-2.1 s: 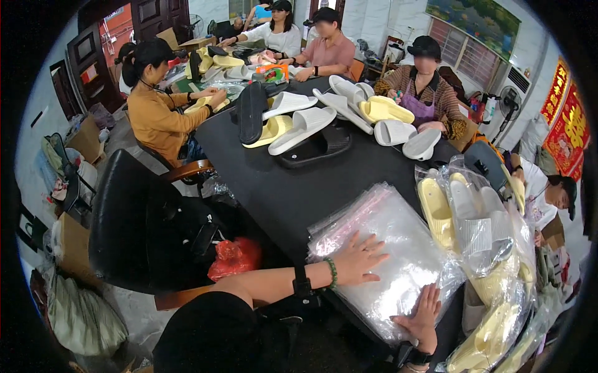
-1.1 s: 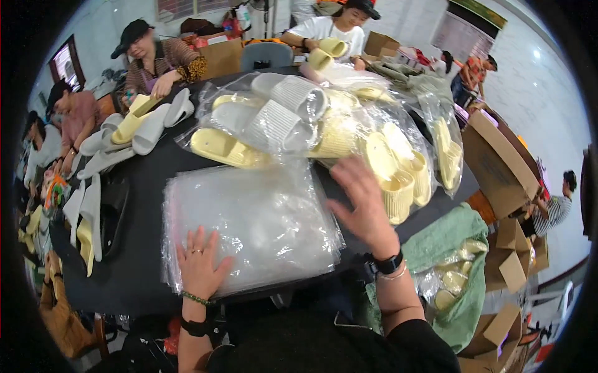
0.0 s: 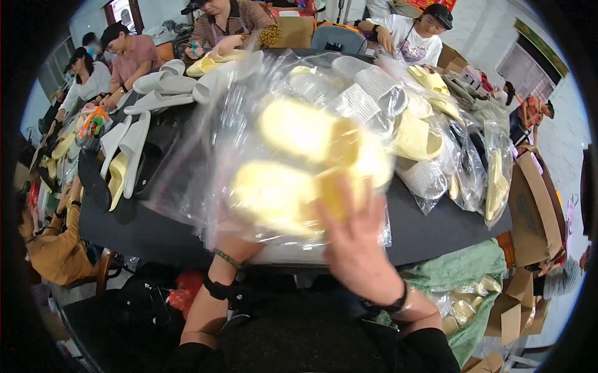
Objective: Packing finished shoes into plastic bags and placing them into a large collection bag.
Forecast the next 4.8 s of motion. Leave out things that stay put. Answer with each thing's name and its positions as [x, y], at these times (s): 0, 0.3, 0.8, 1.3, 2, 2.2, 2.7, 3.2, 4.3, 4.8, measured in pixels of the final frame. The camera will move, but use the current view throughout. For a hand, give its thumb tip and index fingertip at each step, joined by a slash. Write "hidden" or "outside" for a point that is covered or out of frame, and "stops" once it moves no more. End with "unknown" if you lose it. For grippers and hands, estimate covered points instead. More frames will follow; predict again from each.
pair of yellow slippers: [308, 170] [285, 201] [290, 202] [290, 202] [290, 202] [290, 202] [290, 202] [290, 202] [290, 202] [297, 195]
clear plastic bag: [285, 168] [276, 201] [281, 204] [281, 204] [281, 204] [278, 206] [281, 205] [284, 206] [286, 200] [290, 197]
left hand: [275, 231]/[269, 203] [272, 221]/[269, 197] [277, 226]/[272, 197] [281, 223]/[275, 200] [268, 218]/[265, 195] [223, 197]/[221, 186] [245, 211]/[238, 190] [233, 211]/[229, 194] [272, 199]/[283, 177] [311, 193]/[316, 178]
right hand: [338, 243]/[317, 200] [315, 251]/[300, 209] [350, 229]/[358, 200] [376, 213]/[383, 188] [351, 188]/[360, 163] stops

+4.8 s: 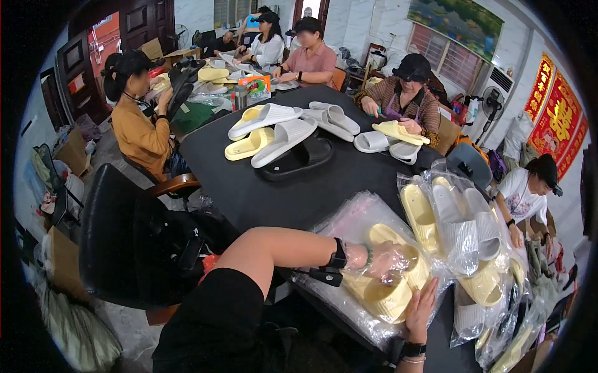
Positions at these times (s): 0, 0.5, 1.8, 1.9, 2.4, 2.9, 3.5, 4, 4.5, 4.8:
pair of yellow slippers: [388, 273] [350, 238] [341, 257] [338, 255] [333, 256] [336, 256] [275, 113] [256, 126] stops
left hand: [392, 278]/[403, 270] [338, 231]/[342, 230] [327, 253]/[329, 249] [326, 251]/[328, 247] [327, 255]/[332, 251] [329, 254]/[334, 250] [273, 114]/[272, 107] [277, 148]/[265, 118] [336, 220]/[328, 205] [333, 236]/[332, 221]

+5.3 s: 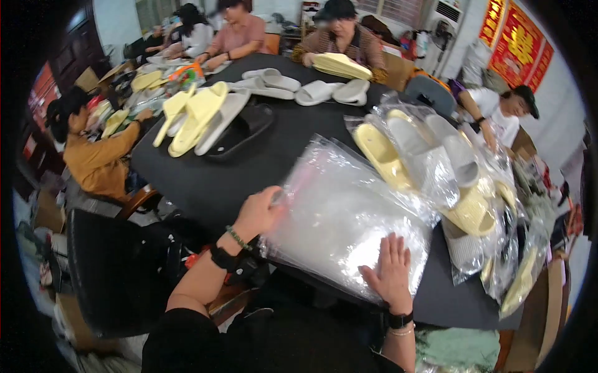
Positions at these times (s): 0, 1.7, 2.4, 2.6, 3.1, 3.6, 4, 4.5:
pair of grey slippers: [435, 157] [435, 157] [434, 146] [405, 170] [344, 221] [349, 220] stops
clear plastic bag: [432, 152] [432, 152] [432, 147] [397, 165] [345, 223] [347, 221] [355, 222] [355, 222]
right hand: [364, 267]/[389, 239] [463, 198]/[451, 190] [460, 196]/[458, 191] [444, 229]/[441, 224] [391, 263]/[403, 246] [400, 264]/[426, 242] [393, 238]/[423, 214] [383, 235]/[405, 222]

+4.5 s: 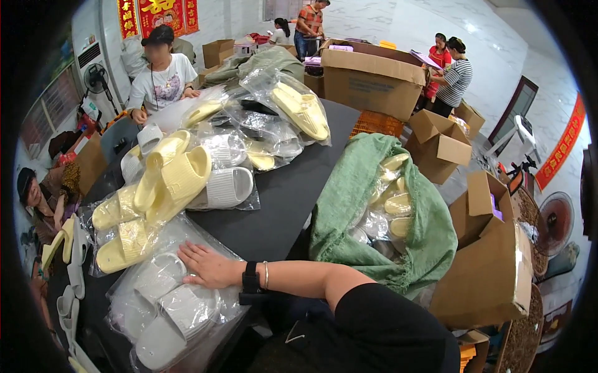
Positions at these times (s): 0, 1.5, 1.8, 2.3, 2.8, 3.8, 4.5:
clear plastic bag: [171, 306] [171, 306] [171, 306] [171, 306] [171, 306] [175, 297] [180, 297]
left hand: [169, 368]/[165, 361] [118, 367]/[125, 355] [116, 346]/[117, 335] [123, 348]/[122, 336] [109, 348]/[113, 345] [146, 325]/[141, 310] [162, 315]/[161, 300]

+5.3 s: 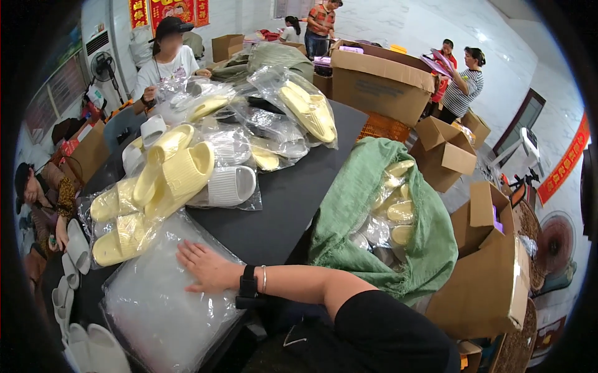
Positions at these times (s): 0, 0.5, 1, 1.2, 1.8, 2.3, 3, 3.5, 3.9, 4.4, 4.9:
pair of grey slippers: [96, 352] [125, 320] [164, 324] [163, 327] [152, 346] [151, 347] [149, 355] [135, 367] hidden hidden hidden
left hand: [107, 372]/[103, 368] [122, 343]/[114, 329] [165, 331]/[158, 317] [163, 335]/[156, 322] [148, 353]/[142, 343] [148, 352]/[141, 341] [144, 360]/[139, 351] outside/[125, 364] unknown
right hand: [188, 289]/[179, 254] [186, 290]/[176, 256] [192, 285]/[183, 252] [191, 286]/[182, 252] [191, 285]/[182, 251] [191, 285]/[182, 252] [191, 284]/[182, 251] [196, 279]/[185, 248] [201, 277]/[188, 245] [196, 278]/[188, 247] [189, 285]/[181, 251]

